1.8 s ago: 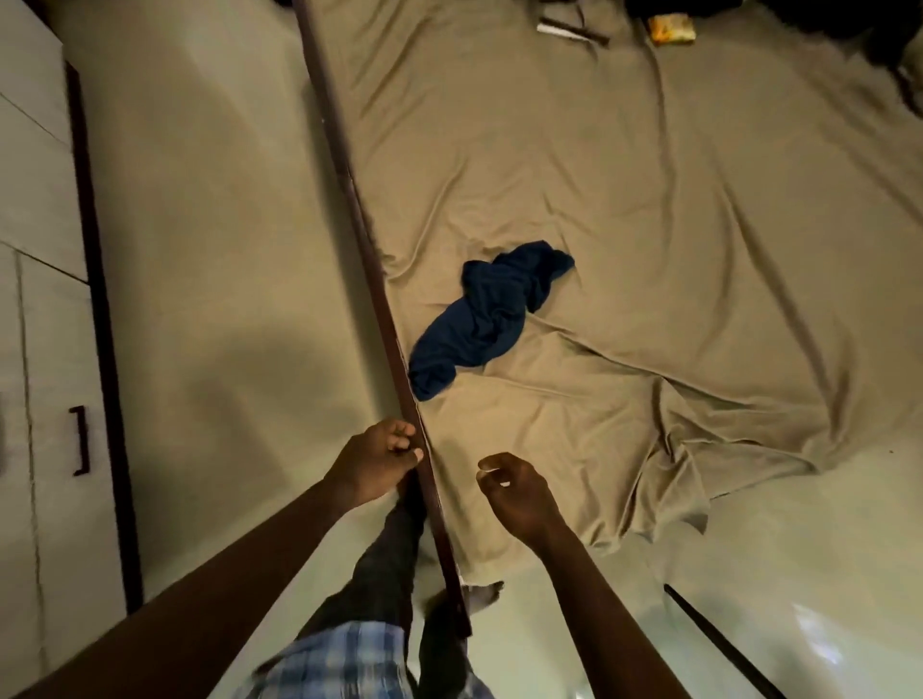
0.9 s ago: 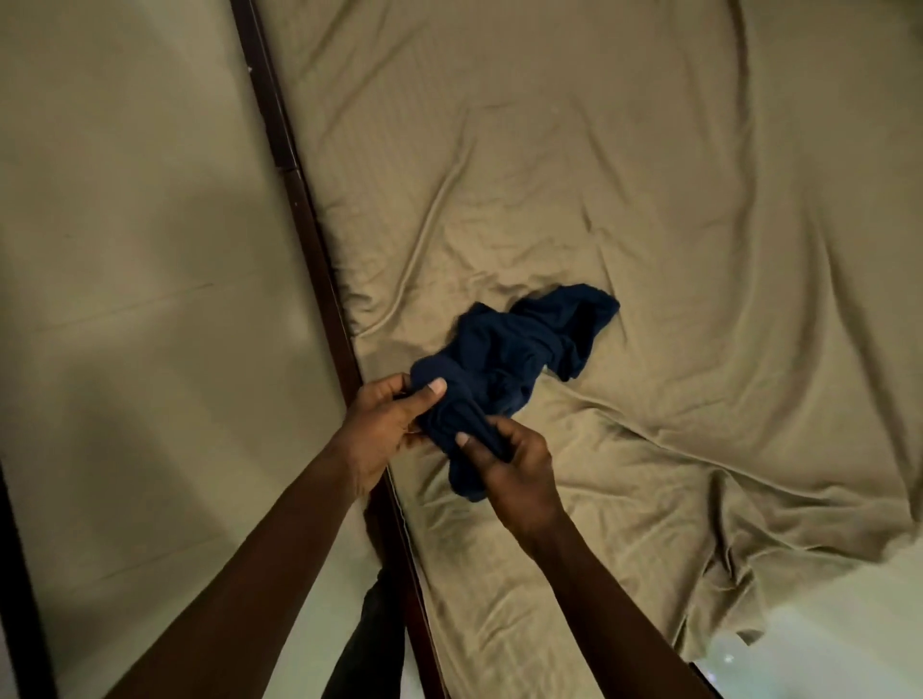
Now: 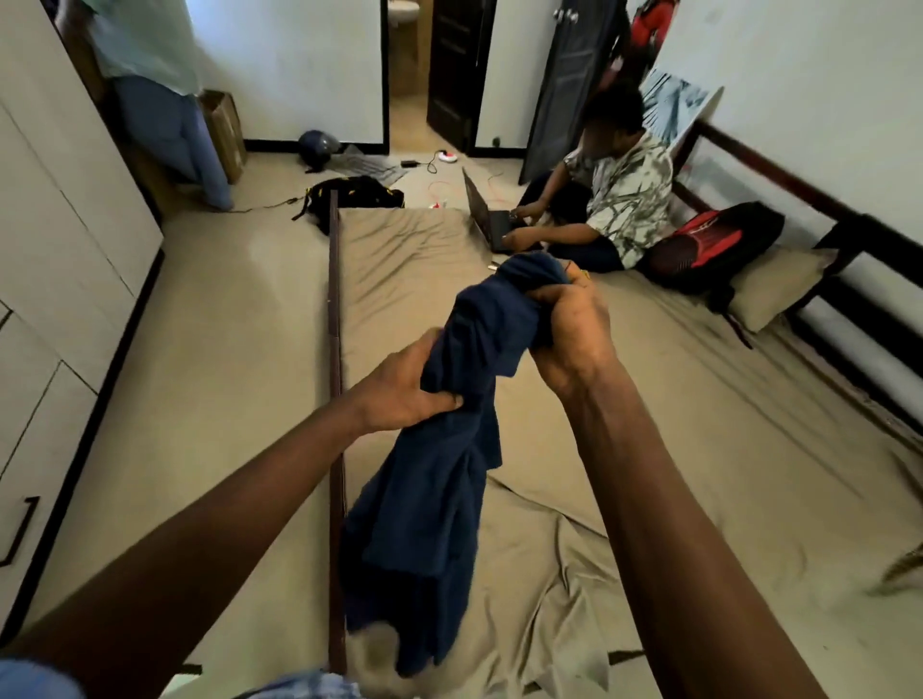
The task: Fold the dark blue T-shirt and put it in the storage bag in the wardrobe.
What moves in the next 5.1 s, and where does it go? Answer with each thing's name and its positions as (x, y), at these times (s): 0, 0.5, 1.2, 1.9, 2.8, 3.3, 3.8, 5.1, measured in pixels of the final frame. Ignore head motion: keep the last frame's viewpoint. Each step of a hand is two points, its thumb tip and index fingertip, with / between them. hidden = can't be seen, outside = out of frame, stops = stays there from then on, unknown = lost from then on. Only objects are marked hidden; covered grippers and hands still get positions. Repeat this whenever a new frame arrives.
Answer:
dark blue T-shirt: (440, 461) (458, 418) (401, 440) (425, 493) (475, 535) (450, 529) (414, 512) (402, 549)
left hand: (467, 402)/(465, 354) (449, 339)/(456, 337) (389, 313)/(373, 305) (465, 367)/(464, 354) (452, 419)/(461, 399) (481, 445)/(466, 425) (460, 378)/(461, 389) (450, 488)/(445, 491)
right hand: (528, 305)/(523, 264) (453, 459)/(481, 453) (512, 317)/(515, 328) (463, 379)/(494, 350) (516, 395)/(521, 399) (492, 389)/(509, 402) (448, 422)/(472, 422) (483, 454)/(476, 443)

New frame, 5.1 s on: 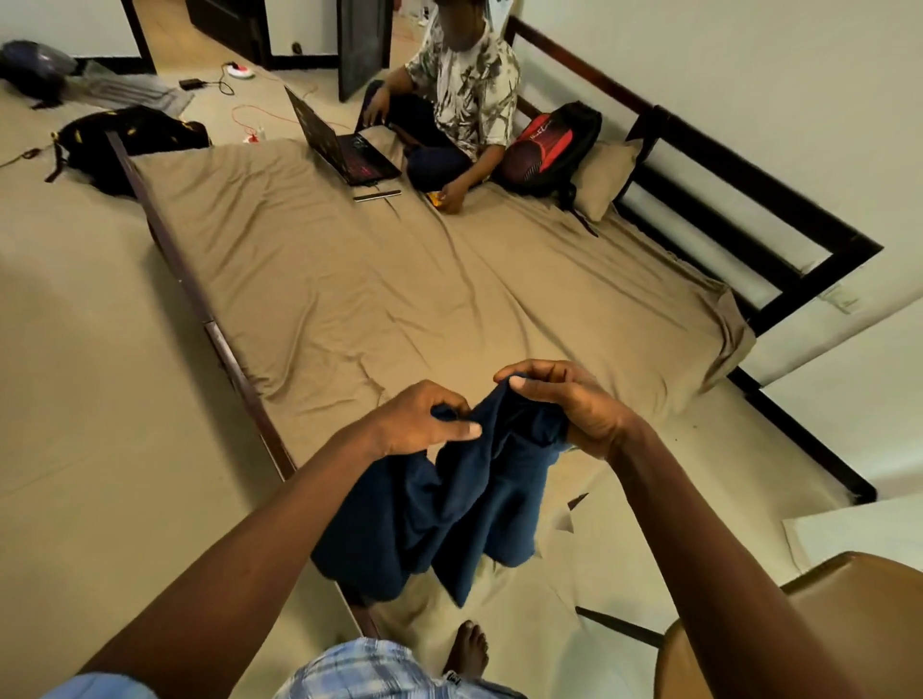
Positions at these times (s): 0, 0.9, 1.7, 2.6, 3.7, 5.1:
dark blue T-shirt: (450, 497) (444, 458) (487, 454) (519, 484) (520, 443) (449, 447)
left hand: (481, 428)/(471, 433) (445, 337)/(454, 364) (470, 341)/(493, 371) (525, 401)/(516, 400) (416, 400)/(385, 403) (370, 402)/(367, 414)
right hand: (511, 388)/(496, 381) (493, 410)/(478, 415) (514, 424)/(498, 407) (541, 386)/(517, 415) (623, 310)/(632, 318) (518, 338)/(532, 340)

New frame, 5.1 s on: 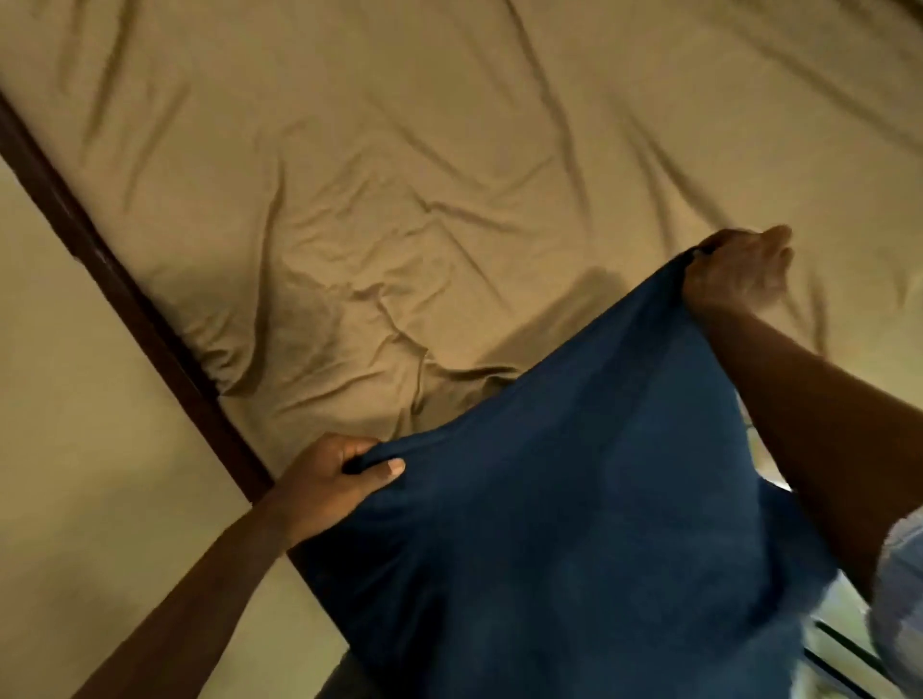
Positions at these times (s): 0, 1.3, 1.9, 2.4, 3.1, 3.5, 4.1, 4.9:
dark blue T-shirt: (577, 533) (516, 468) (567, 489) (566, 525) (575, 539) (555, 547) (547, 567) (548, 570)
left hand: (408, 457)/(404, 471) (438, 385)/(399, 376) (464, 438)/(455, 415) (544, 536)/(504, 506) (379, 587)/(333, 550) (349, 582)/(337, 563) (314, 599)/(304, 582) (307, 625)/(313, 598)
right hand: (702, 252)/(730, 253) (558, 244)/(569, 248) (631, 287)/(625, 274) (673, 368)/(676, 345) (468, 486)/(472, 466) (434, 527)/(433, 521) (471, 620)/(453, 618) (476, 604)/(456, 586)

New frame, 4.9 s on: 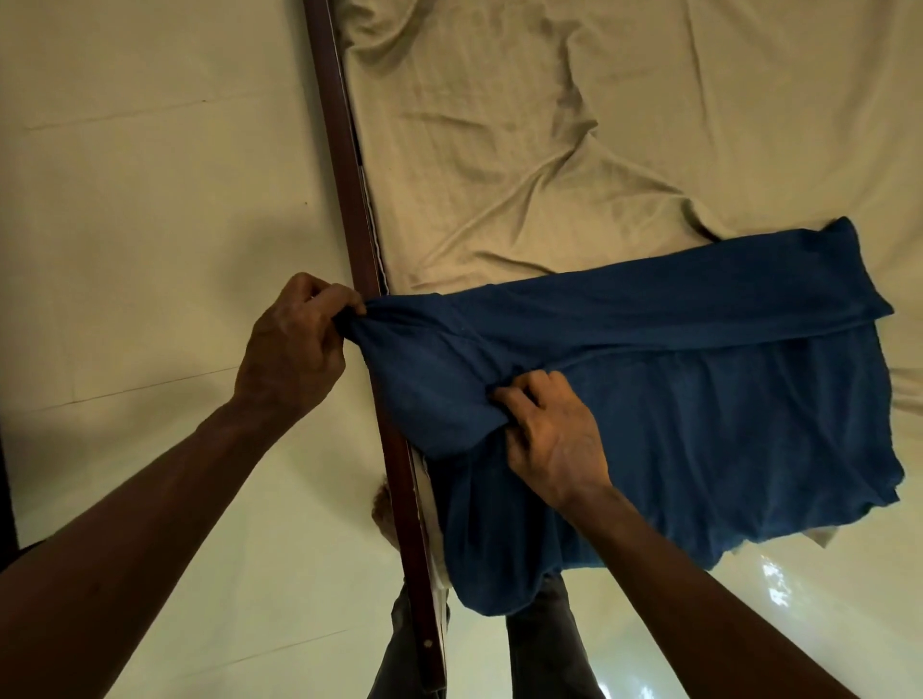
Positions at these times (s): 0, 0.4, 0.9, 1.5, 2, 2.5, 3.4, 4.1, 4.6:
dark blue T-shirt: (635, 411) (633, 407) (639, 412) (651, 403) (660, 399) (661, 403) (665, 407) (589, 389) (746, 439)
left hand: (334, 329)/(352, 306) (327, 343)/(349, 305) (413, 419)/(416, 407) (461, 341)/(428, 304) (427, 375)/(415, 304) (397, 355)/(387, 307) (449, 379)/(441, 365) (726, 520)/(715, 520) (861, 355)/(880, 338)
right hand: (517, 418)/(503, 390) (501, 450)/(498, 397) (515, 379)/(506, 378) (537, 374)/(537, 353) (533, 363)/(549, 338) (554, 347)/(562, 338) (566, 352)/(568, 336) (896, 457)/(905, 461) (898, 475)/(911, 479)

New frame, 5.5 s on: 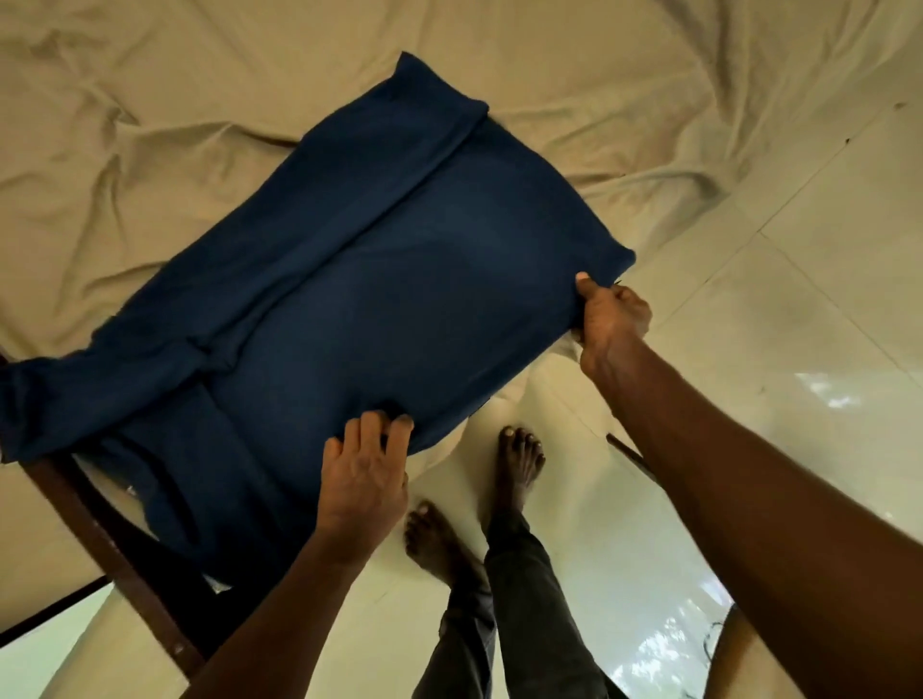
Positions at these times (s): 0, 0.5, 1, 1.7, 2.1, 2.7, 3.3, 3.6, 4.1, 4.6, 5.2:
dark blue T-shirt: (325, 317) (318, 338) (311, 331) (268, 301) (255, 315) (277, 311) (214, 325) (212, 329) (224, 329) (226, 317) (243, 304)
left hand: (392, 477)/(393, 425) (385, 482)/(383, 459) (372, 438)/(347, 416) (251, 354)/(259, 341) (265, 363)/(230, 353) (231, 550)/(226, 528) (152, 525)/(147, 512) (75, 519)/(64, 514) (133, 566)/(48, 478) (111, 439)/(60, 442) (153, 497)/(104, 486)
right hand: (573, 279)/(586, 293) (592, 276)/(596, 269) (593, 257)/(600, 267) (485, 112)/(482, 129) (419, 145)/(436, 139) (285, 435)/(319, 421) (187, 378)/(189, 388) (137, 418)/(174, 397) (272, 462)/(235, 440) (116, 334)/(156, 351) (241, 375)/(229, 353)

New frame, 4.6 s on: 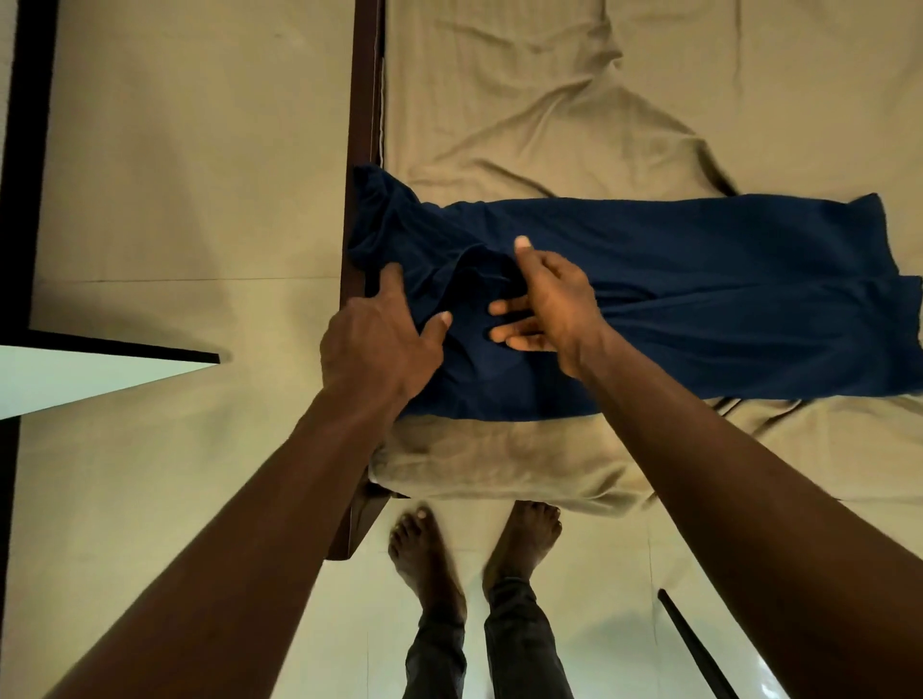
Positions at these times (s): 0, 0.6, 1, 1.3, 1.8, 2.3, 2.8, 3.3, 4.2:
dark blue T-shirt: (620, 298) (628, 295) (641, 300) (675, 290) (590, 296) (628, 266) (614, 312) (591, 297) (796, 292)
left hand: (444, 311)/(392, 274) (426, 380)/(384, 333) (399, 240)/(350, 232) (486, 236)/(459, 227) (716, 320)/(718, 255) (731, 279)/(711, 250) (691, 205)/(684, 203) (707, 211)/(771, 170) outside
right hand: (521, 237)/(510, 265) (550, 337)/(554, 312) (506, 289)/(536, 265) (594, 277)/(600, 261) (849, 309)/(906, 299) (804, 277)/(827, 230) (673, 348)/(704, 277) (759, 341)/(803, 328) outside

